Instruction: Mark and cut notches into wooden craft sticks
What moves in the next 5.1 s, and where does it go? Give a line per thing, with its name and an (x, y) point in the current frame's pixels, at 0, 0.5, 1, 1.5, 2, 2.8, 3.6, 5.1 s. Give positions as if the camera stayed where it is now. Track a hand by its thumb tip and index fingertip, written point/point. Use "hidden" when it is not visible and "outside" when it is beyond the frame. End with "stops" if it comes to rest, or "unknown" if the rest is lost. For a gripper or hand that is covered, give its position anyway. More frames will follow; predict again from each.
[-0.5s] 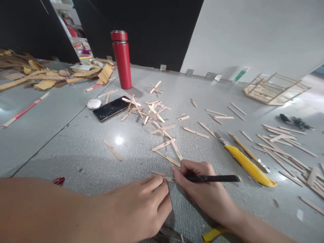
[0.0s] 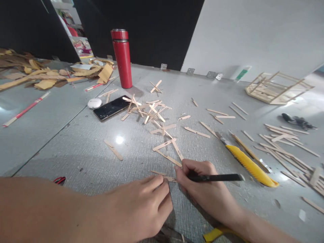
black pen: (214, 178) (218, 180) (210, 173) (208, 174) (207, 176) (208, 176) (207, 176) (212, 175)
marked wooden craft stick: (169, 178) (169, 179) (168, 178) (167, 179) (168, 178) (168, 178) (168, 178) (175, 181)
left hand: (155, 206)/(164, 197) (155, 207)/(161, 201) (155, 208)/(161, 202) (154, 210)/(160, 199) (154, 211)/(163, 200) (157, 208)/(165, 201) (156, 211)/(165, 201) (162, 174)/(162, 181)
right hand: (177, 169)/(195, 183) (174, 167)/(188, 186) (171, 166)/(185, 185) (170, 166)/(186, 185) (173, 168)/(190, 184) (170, 168)/(184, 186) (172, 168)/(189, 185) (192, 154)/(192, 157)

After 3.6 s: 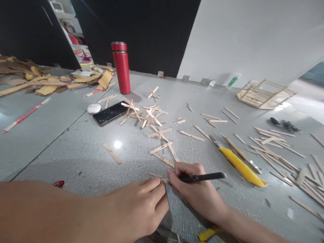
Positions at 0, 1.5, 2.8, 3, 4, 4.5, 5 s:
black pen: (201, 178) (208, 178) (194, 173) (194, 171) (195, 138) stops
slim gold metal craft knife: (241, 154) (241, 154) (241, 154) (241, 154) (241, 154) (249, 162) (246, 171)
marked wooden craft stick: (164, 180) (171, 183) (166, 161) (167, 154) (166, 175) (163, 180) (159, 179)
left hand: (153, 212)/(162, 203) (159, 176)/(158, 182) (154, 160)/(158, 167) (156, 155)/(155, 163) (153, 170)/(153, 178) (147, 177)/(154, 177) (153, 205)/(166, 186)
right hand: (168, 170)/(184, 186) (186, 156)/(187, 160) (188, 160)/(179, 149) (190, 160)/(180, 148) (205, 153)/(189, 141) (227, 142)/(236, 152) (221, 145)/(206, 144)

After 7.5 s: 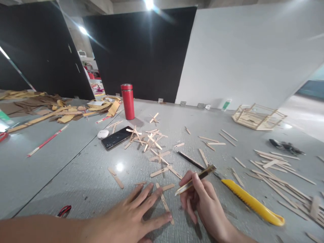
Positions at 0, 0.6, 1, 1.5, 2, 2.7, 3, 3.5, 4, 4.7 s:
slim gold metal craft knife: (196, 180) (191, 223) (195, 216) (196, 207) (193, 208) (193, 215) (193, 214) (195, 209) (195, 211) (193, 215)
left hand: (142, 238)/(172, 217) outside/(175, 211) (156, 237)/(175, 211) (157, 234)/(177, 215) (156, 233)/(176, 214) (152, 232)/(173, 211) (148, 231)/(172, 211) (150, 229)/(174, 210) (148, 236)/(174, 214) (156, 233)/(174, 213)
right hand: (191, 170)/(180, 189) (176, 212)/(169, 213) (167, 198)/(174, 211) (167, 188)/(176, 209) (166, 187)/(175, 209) (167, 192)/(178, 209) (167, 192)/(178, 209) (168, 193)/(179, 213) (167, 188)/(176, 207) (167, 190)/(177, 208)

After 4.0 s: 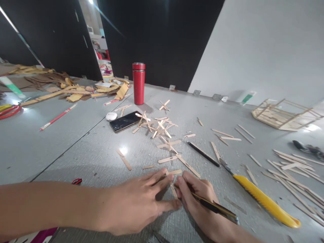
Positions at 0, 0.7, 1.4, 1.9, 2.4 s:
left hand: (155, 217)/(182, 202) (163, 216)/(182, 201) (157, 216)/(181, 203) stops

